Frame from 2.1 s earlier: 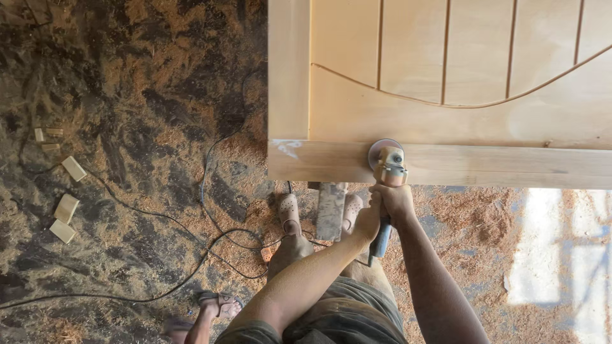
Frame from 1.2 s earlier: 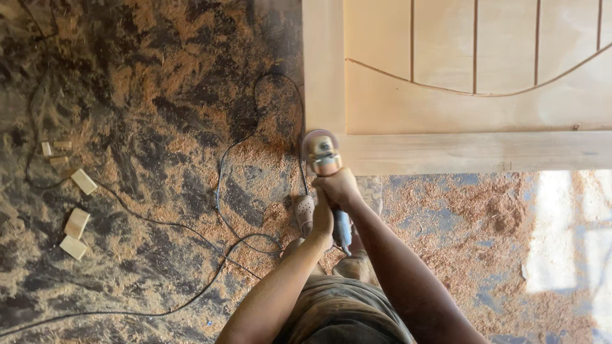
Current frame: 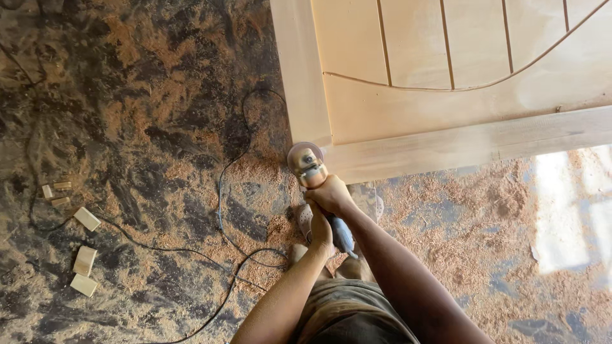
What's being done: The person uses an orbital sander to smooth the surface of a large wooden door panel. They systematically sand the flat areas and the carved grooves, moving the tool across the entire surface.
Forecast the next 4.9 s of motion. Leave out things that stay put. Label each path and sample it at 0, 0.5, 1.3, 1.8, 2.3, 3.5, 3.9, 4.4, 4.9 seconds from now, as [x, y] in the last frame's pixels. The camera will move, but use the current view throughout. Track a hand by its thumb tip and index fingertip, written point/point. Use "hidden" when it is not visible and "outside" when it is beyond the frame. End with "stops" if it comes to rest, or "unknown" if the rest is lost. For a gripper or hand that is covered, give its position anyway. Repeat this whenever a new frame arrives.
handheld disc sander: [318, 187] [323, 193] [337, 192] [324, 185] [390, 186] [328, 208] [346, 210] [328, 185] [343, 187]
left hand: [314, 202]/[337, 211] [315, 206]/[337, 215] [325, 201]/[344, 209] [313, 196]/[332, 201] [380, 197]/[400, 210] [314, 219]/[339, 224] [335, 219]/[358, 225] [314, 195]/[341, 209] [327, 197]/[352, 214]
right hand: [310, 198]/[318, 196] [311, 206]/[319, 203] [324, 199]/[330, 198] [308, 192]/[316, 190] [378, 192]/[382, 188] [314, 218]/[320, 215] [334, 219]/[339, 216] [313, 192]/[317, 189] [325, 193]/[331, 192]

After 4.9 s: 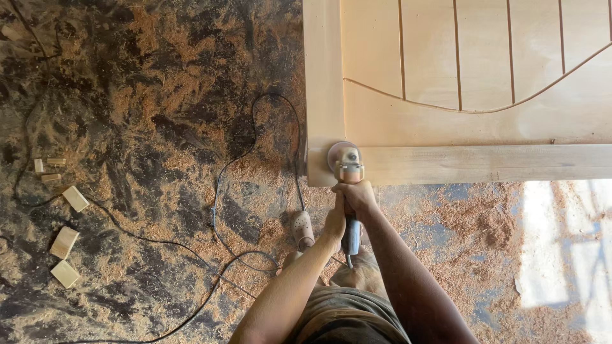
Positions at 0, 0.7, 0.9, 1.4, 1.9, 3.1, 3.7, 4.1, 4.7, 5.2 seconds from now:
handheld disc sander: [352, 186] [428, 209] [480, 207] [455, 197] [400, 200] [443, 208] [577, 198] [525, 184] [481, 189] [448, 198]
left hand: [336, 195]/[357, 215] [415, 218]/[430, 239] [470, 210]/[475, 238] [446, 200]/[451, 227] [388, 205]/[402, 228] [436, 214]/[445, 216] [568, 200]/[566, 225] [511, 189]/[517, 214] [467, 192]/[483, 210] [446, 207]/[466, 216]
right hand: [334, 190]/[339, 190] [420, 197]/[419, 208] [479, 191]/[471, 204] [453, 181]/[445, 192] [392, 186]/[389, 201] [433, 198]/[436, 214] [581, 181]/[568, 192] [523, 171]/[517, 183] [470, 176]/[468, 190] [438, 198]/[442, 203]

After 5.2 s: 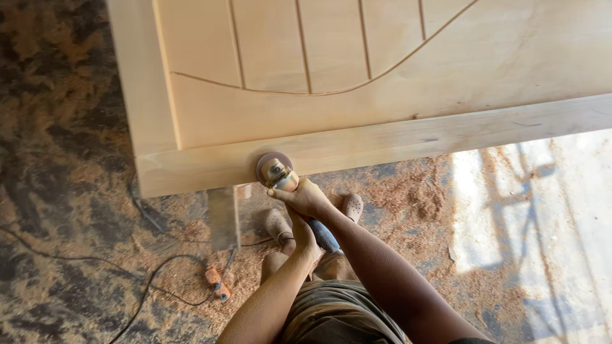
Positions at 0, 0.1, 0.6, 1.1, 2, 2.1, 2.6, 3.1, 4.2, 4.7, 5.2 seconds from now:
handheld disc sander: [294, 192] [327, 190] [517, 164] [480, 156] [346, 177] [336, 180] [350, 187] [492, 172] [470, 191] [358, 184] [287, 225]
left hand: [292, 201]/[320, 207] [315, 201]/[342, 209] [467, 178]/[470, 203] [445, 164]/[452, 187] [340, 178]/[362, 200] [331, 181]/[353, 201] [332, 196]/[354, 198] [437, 177]/[445, 203] [415, 214]/[413, 214] [366, 188]/[367, 188] [325, 209]/[329, 211]
right hand: [272, 195]/[290, 197] [297, 195]/[315, 201] [473, 159]/[463, 172] [450, 144]/[442, 156] [336, 159]/[339, 168] [326, 162]/[330, 173] [313, 186]/[329, 196] [449, 159]/[439, 174] [395, 189]/[396, 184] [344, 170]/[345, 171] [287, 212]/[293, 207]

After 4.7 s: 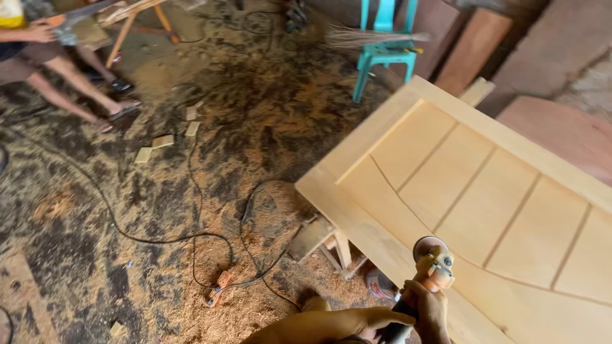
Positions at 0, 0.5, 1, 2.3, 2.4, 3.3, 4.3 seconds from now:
handheld disc sander: [425, 286] [363, 254] [349, 304] [275, 304] [278, 300] [301, 287] [238, 303]
left hand: [413, 320]/[412, 325] [373, 296]/[371, 304] outside [301, 342]/[292, 341] [301, 336]/[292, 331] [313, 312]/[307, 308] outside
right hand: [413, 284]/[412, 286] [357, 260]/[364, 262] [340, 313]/[342, 308] outside outside [320, 342]/outside [227, 285]/[222, 271]

